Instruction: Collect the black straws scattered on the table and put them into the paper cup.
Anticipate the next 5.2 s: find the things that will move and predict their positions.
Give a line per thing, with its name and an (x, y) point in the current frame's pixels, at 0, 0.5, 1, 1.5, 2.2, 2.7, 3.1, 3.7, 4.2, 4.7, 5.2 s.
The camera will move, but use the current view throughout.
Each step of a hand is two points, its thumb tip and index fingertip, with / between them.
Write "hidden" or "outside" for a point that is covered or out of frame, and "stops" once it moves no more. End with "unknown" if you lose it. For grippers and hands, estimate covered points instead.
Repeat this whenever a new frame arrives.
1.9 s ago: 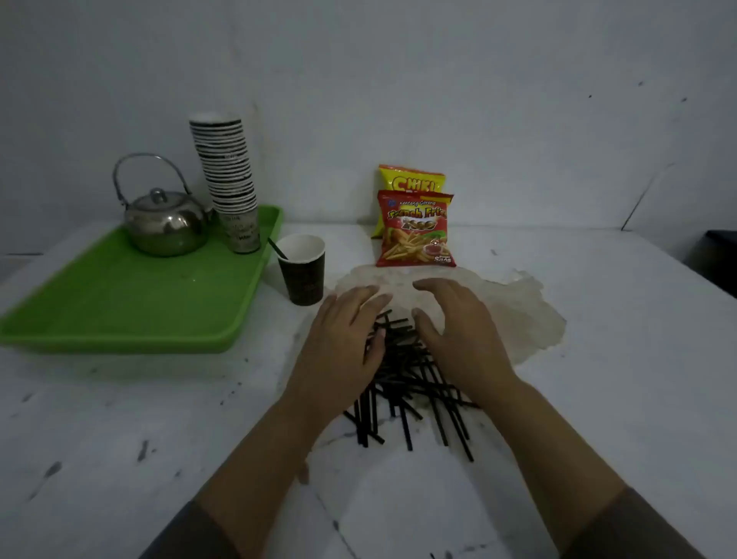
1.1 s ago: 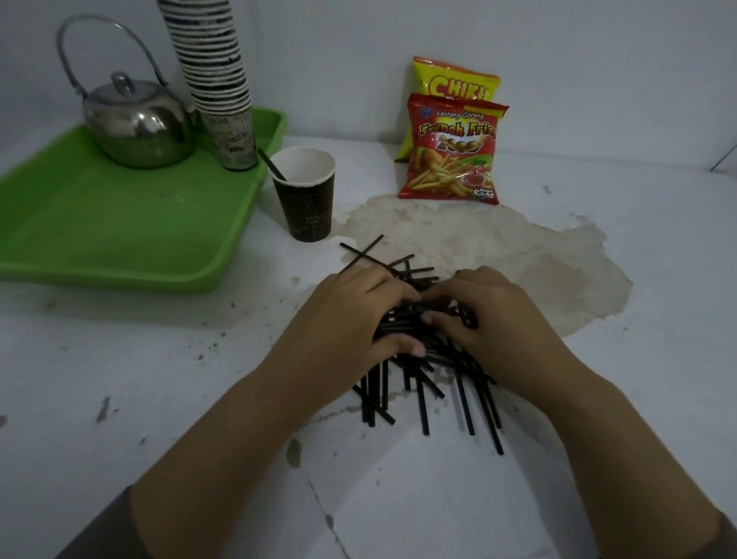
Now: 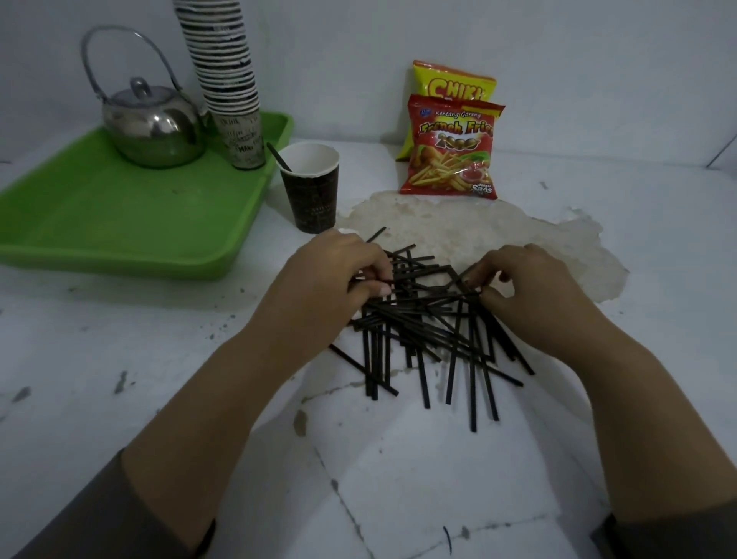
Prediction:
small bunch of black straws: hidden hidden (456, 266) (519, 221) (477, 258) (460, 194) (399, 61) (325, 124) (331, 160) stops
small bunch of black straws: hidden hidden hidden hidden (409, 274) (322, 161) (240, 41) (286, 97) (288, 130) (289, 159) (289, 159)
left hand: (386, 283)/(387, 280) (384, 283)/(391, 285) (371, 252)/(374, 248) (428, 315)/(435, 309) (395, 267)/(409, 250) (322, 152)/(330, 125) (249, 34)/(247, 14) (301, 116)/(289, 44) (278, 76)/(287, 40) (362, 282)/(403, 282) (390, 343)/(408, 332)
right hand: (481, 285)/(466, 282) (416, 301)/(405, 284) (442, 260)/(443, 268) (513, 211)/(508, 200) (463, 256)/(461, 254) (459, 185)/(448, 185) (397, 45)/(453, 14) (324, 136)/(331, 73) (334, 84)/(352, 37) (436, 299)/(426, 290) (430, 308)/(416, 290)

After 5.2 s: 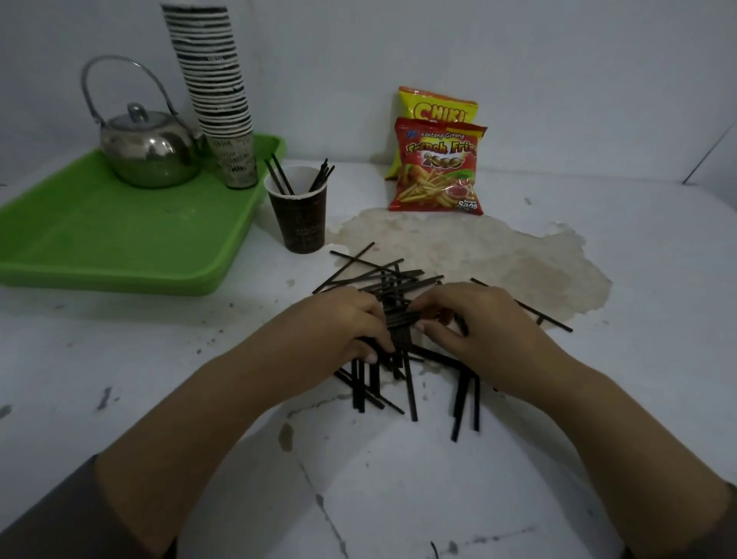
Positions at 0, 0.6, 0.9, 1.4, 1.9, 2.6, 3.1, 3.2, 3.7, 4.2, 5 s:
small bunch of black straws: hidden hidden hidden (455, 276) (478, 264) (477, 265) (403, 136) (379, 109) (319, 147) hidden hidden
small bunch of black straws: hidden (385, 287) (356, 273) (358, 267) (398, 364) (407, 360) (264, 74) (232, 42) (269, 119) hidden hidden
left hand: (378, 355)/(395, 344) (376, 288)/(386, 278) (367, 262)/(367, 216) (372, 266)/(391, 213) (368, 359)/(409, 355) (385, 349)/(418, 346) (271, 51)/outside (239, 23)/outside (282, 128)/(272, 72) (248, 92)/(265, 73) (364, 372)/(374, 361)
right hand: (415, 320)/(402, 302) (408, 336)/(397, 319) (405, 339)/(380, 314) (450, 264)/(441, 262) (488, 244)/(477, 235) (489, 245)/(488, 230) (424, 109)/(473, 56) (397, 88)/(448, 37) (319, 148)/(314, 121) (322, 132)/(302, 107) (470, 263)/(447, 258)

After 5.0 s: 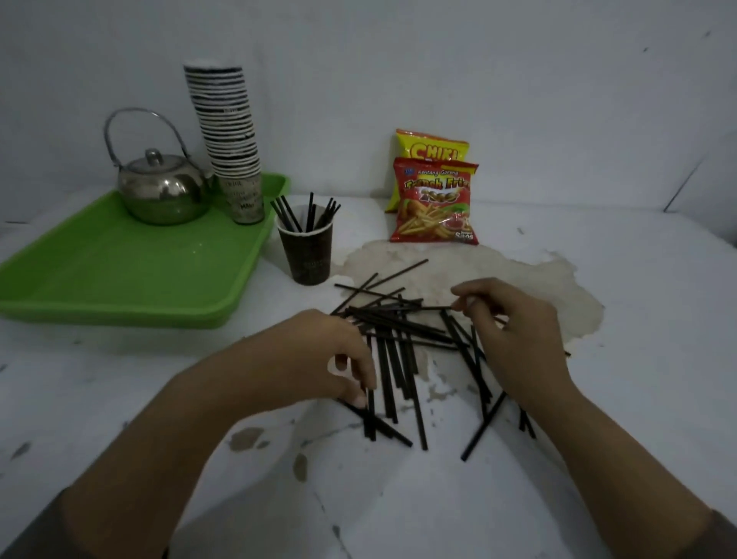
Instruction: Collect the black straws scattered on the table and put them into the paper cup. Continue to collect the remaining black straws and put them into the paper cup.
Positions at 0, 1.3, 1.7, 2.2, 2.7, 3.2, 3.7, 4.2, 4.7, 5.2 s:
small bunch of black straws: hidden (360, 320) (338, 298) (335, 293) (348, 306) (341, 290) (232, 188) (266, 206) hidden hidden
small bunch of black straws: hidden hidden hidden hidden (416, 338) (453, 286) (369, 185) (321, 199) hidden hidden
left hand: (375, 401)/(384, 390) (380, 304)/(396, 267) (354, 273)/(352, 226) (347, 270)/(340, 227) (363, 284)/(354, 243) (356, 276)/(337, 237) (238, 181)/(188, 169) (279, 205)/(266, 170) (285, 211)/(277, 179) (388, 269)/(412, 245)
right hand: (471, 294)/(449, 289) (400, 339)/(388, 330) (330, 362)/(360, 344) (391, 353)/(393, 330) (414, 336)/(411, 348) (447, 288)/(436, 271) (370, 178)/(383, 158) (318, 203)/(317, 164) (309, 201)/(296, 170) (454, 256)/(441, 245)

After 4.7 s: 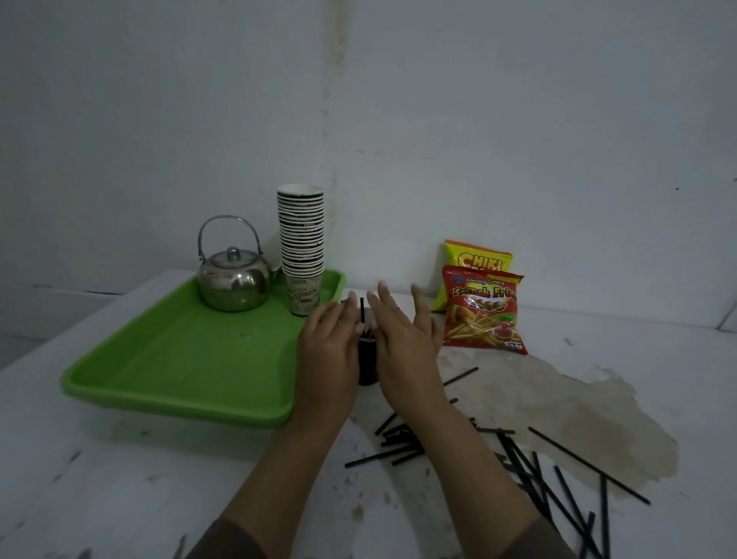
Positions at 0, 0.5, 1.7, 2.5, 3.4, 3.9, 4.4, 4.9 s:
small bunch of black straws: hidden hidden (548, 522) (508, 419) (495, 435) (498, 433) (502, 438) (492, 424)
small bunch of black straws: hidden hidden hidden (564, 445) outside (587, 453) (534, 450) (537, 424)
left hand: (356, 322)/(350, 291) (459, 393)/(481, 371) (540, 513)/(556, 522) (505, 406)/(486, 352) (488, 407)/(486, 373) (492, 408)/(487, 371) (499, 410)/(494, 371) (491, 400)/(486, 360)
right hand: (381, 317)/(368, 285) (518, 380)/(505, 367) (583, 433)/(569, 419) (586, 453)/(557, 435) outside (581, 451)/(565, 448) (544, 462)/(534, 463) (541, 419)/(527, 424)

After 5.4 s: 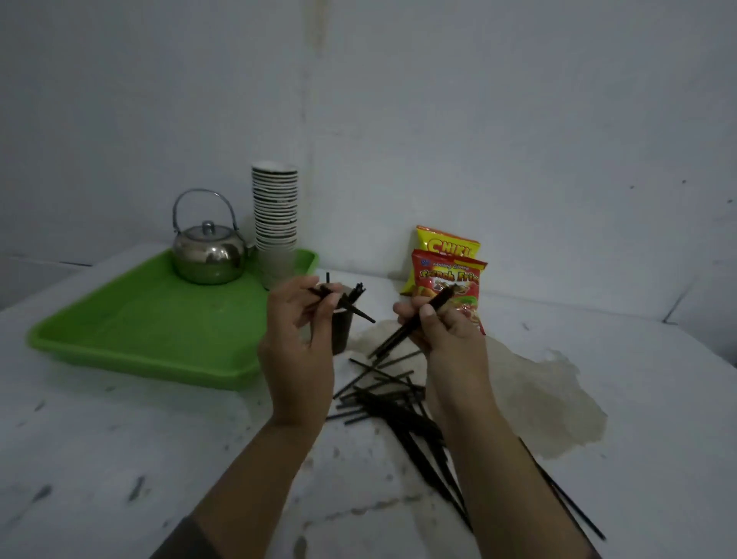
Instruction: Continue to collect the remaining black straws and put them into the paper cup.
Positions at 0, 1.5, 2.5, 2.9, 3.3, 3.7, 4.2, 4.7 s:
small bunch of black straws: (564, 496) (564, 496) (564, 496) (550, 487) (524, 450) (562, 399) (547, 408) (538, 410)
left hand: (333, 294)/(316, 275) (309, 293)/(308, 278) (450, 424)/(470, 423) (434, 455)/(479, 450) (466, 466)/(474, 475) (468, 463)/(479, 464) (467, 504)/(484, 495) (465, 508)/(466, 506)
right hand: (425, 304)/(412, 299) (349, 275)/(344, 246) (532, 423)/(532, 432) (516, 462)/(540, 462) (521, 448)/(544, 463) (571, 379)/(561, 378) (554, 385)/(543, 375) (546, 388)/(534, 378)

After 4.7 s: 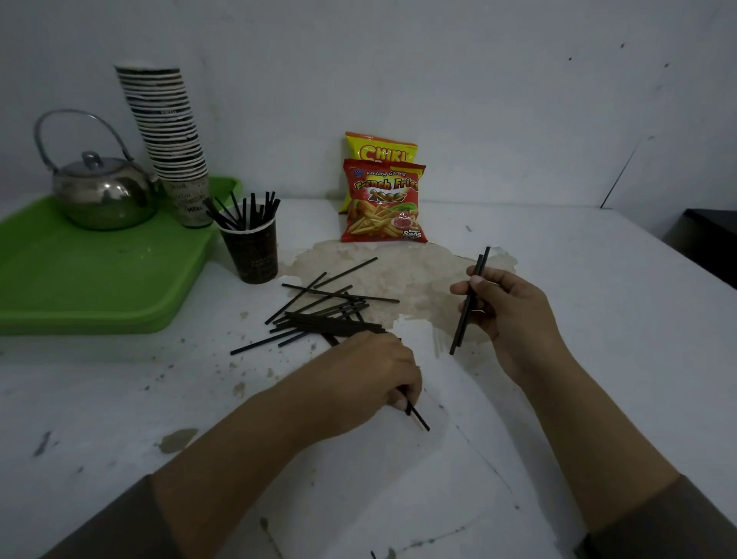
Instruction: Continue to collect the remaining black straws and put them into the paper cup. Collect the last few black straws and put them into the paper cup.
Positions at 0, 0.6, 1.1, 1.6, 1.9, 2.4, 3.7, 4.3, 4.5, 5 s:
small bunch of black straws: (470, 300) (472, 299) (459, 292) (332, 206) (277, 153) (249, 194) hidden hidden hidden hidden
small bunch of black straws: (403, 399) (423, 394) (348, 279) (182, 163) (140, 140) (204, 193) hidden hidden hidden hidden
small bunch of black straws: hidden hidden hidden hidden hidden hidden (355, 364) (352, 347) (351, 341) (402, 345)
left hand: (403, 399)/(405, 398) (411, 379)/(426, 393) (358, 265)/(340, 207) (187, 144)/(124, 98) (136, 124)/(56, 74) (214, 188)/(200, 161) (344, 317)/(353, 311) (332, 305)/(342, 303) (321, 297)/(331, 293) (356, 321)/(357, 316)
right hand: (476, 277)/(465, 269) (478, 276)/(466, 270) (472, 275)/(472, 263) (339, 189)/(369, 151) (280, 139)/(306, 103) (251, 199)/(243, 170) (361, 318)/(362, 320) (351, 368)/(348, 360) (357, 340)/(371, 348) (391, 348)/(394, 360)

